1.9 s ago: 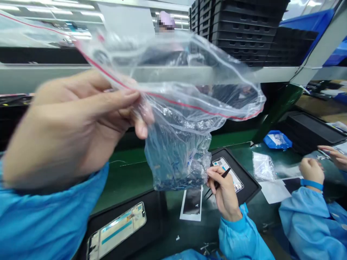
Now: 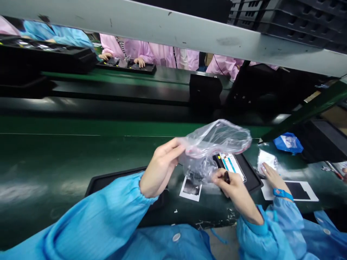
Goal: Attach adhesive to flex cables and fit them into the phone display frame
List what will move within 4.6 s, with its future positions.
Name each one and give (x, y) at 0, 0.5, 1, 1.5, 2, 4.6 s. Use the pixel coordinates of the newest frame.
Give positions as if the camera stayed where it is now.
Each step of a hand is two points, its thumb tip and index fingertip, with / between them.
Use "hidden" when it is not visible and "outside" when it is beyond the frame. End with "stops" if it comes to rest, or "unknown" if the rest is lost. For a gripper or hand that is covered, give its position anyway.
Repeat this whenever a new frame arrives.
clear plastic zip bag: (209, 150) (188, 161) (190, 159) (191, 156) (208, 169) (187, 139)
black tweezers: (226, 178) (230, 174) (235, 170) (241, 165) hidden hidden
bunch of small flex cables: (200, 171) (185, 172) (177, 154) stops
left hand: (190, 146)/(194, 147) (166, 160)/(169, 161) (163, 146)/(171, 150) (202, 141)/(196, 141) (188, 180)/(185, 189) (180, 126)/(189, 132)

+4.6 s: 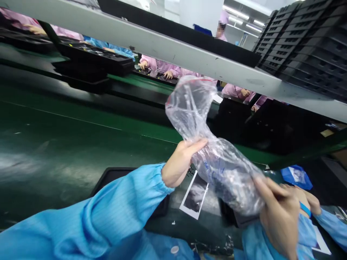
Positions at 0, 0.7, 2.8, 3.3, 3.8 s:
clear plastic zip bag: (214, 152) (221, 147) (221, 204) (228, 200) (224, 212)
left hand: (210, 140)/(217, 146) (249, 164)/(252, 167) (218, 203)/(221, 202) (223, 190)/(230, 196) (217, 207)/(214, 218)

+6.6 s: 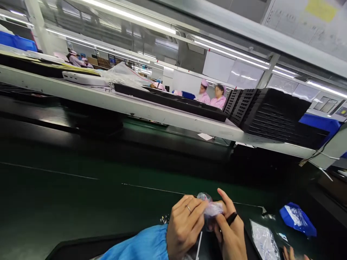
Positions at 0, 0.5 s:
left hand: (202, 210)/(213, 206) (205, 203)/(210, 207)

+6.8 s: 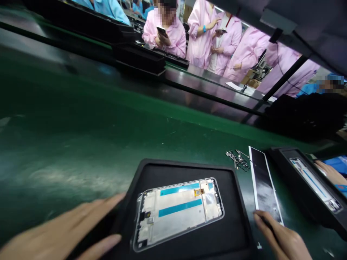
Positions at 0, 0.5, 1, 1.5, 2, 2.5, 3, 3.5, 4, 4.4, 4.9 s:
black tweezers: hidden (272, 195) (257, 177) (273, 176) (284, 176) (272, 183) (275, 187) (289, 189) (278, 190) (280, 188) (330, 243)
small flex cable: hidden hidden hidden hidden hidden (260, 176) (255, 177) (258, 176) (256, 180) (257, 183) hidden

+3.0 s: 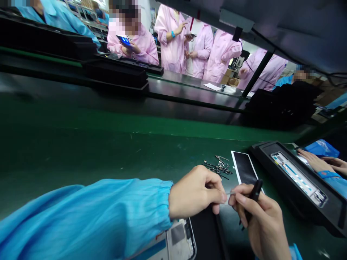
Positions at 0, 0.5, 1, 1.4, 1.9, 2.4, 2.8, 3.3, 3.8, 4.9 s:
black tweezers: (252, 202) (265, 203) (252, 209) (256, 204) (322, 257) outside outside outside outside outside
small flex cable: (228, 194) (230, 192) (228, 199) (230, 202) hidden hidden hidden hidden (271, 242) (269, 243)
left hand: (228, 198)/(226, 208) (241, 191)/(226, 205) (227, 196)/(226, 206) (230, 199)/(229, 212) (247, 226)/(250, 244) outside/(267, 259) outside outside/(259, 259) (266, 241)/(274, 256) (266, 247)/(276, 254)
right hand: (238, 194)/(232, 193) (242, 198)/(238, 199) (233, 205)/(231, 206) (234, 202)/(231, 209) (315, 253)/(307, 255) (292, 251)/(290, 248) (286, 251)/(284, 250) (287, 248)/(286, 249) (305, 252)/(306, 258) (296, 252)/(301, 254)

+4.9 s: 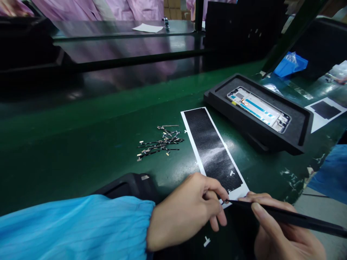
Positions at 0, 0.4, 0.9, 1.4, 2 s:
black tweezers: (287, 217) (287, 219) (314, 221) (250, 174) hidden
left hand: (221, 209)/(233, 209) (225, 208)/(232, 211) (218, 195)/(225, 204) (188, 192)/(182, 211) unknown
right hand: (251, 202)/(256, 203) (251, 203)/(259, 205) (276, 206)/(275, 198) (244, 175)/(245, 182) unknown

